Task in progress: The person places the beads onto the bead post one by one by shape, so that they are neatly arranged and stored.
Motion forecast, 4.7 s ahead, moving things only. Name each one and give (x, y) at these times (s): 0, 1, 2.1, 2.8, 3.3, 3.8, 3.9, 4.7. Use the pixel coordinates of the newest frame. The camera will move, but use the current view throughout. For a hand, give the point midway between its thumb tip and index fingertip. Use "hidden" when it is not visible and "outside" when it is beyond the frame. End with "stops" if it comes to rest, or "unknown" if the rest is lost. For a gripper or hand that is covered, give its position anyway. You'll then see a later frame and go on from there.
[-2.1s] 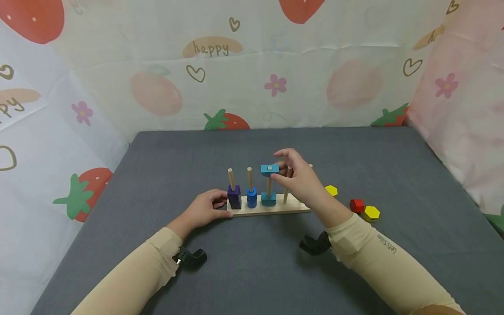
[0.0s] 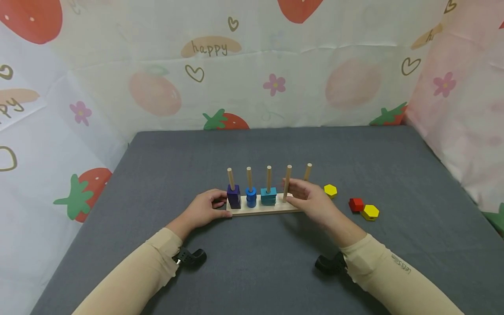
yellow hexagonal bead: (371, 213) (371, 213) (369, 206) (365, 180) (332, 150) (296, 157) (293, 158) (287, 173)
right hand: (279, 187) (352, 194) (358, 198) (353, 179) (323, 154) (290, 157) (288, 159) (285, 173)

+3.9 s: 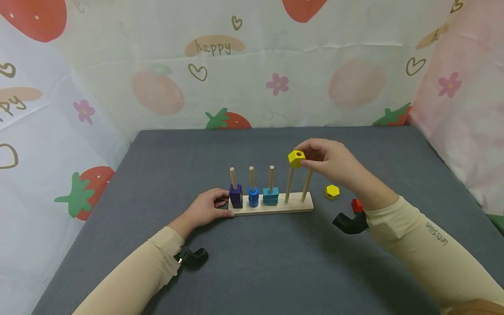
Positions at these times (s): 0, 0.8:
yellow hexagonal bead: (296, 158) (290, 173)
right hand: (291, 159) (288, 173)

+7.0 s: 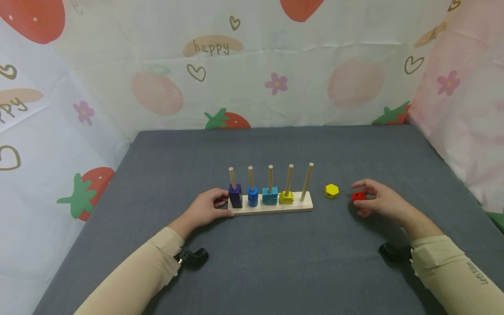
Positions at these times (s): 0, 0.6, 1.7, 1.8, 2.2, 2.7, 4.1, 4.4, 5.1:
red hexagonal bead: (359, 199) (352, 198) (335, 157) (330, 154) (307, 150) (291, 159) (287, 187) stops
right hand: (342, 194) (342, 194) (326, 156) (323, 153) (300, 150) (286, 160) (285, 186) (285, 189) (303, 182)

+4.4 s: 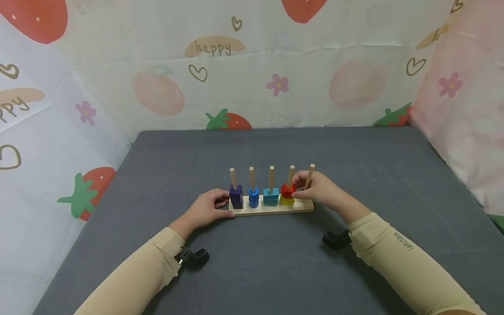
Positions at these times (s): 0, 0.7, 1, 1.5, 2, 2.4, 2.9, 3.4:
yellow hexagonal bead: (332, 193) (332, 193) (332, 193) (332, 193) (333, 192) (331, 192) (332, 191) (331, 163)
right hand: (286, 189) (304, 183) (319, 178) (325, 186) (325, 190) (324, 191) (324, 189) (322, 164)

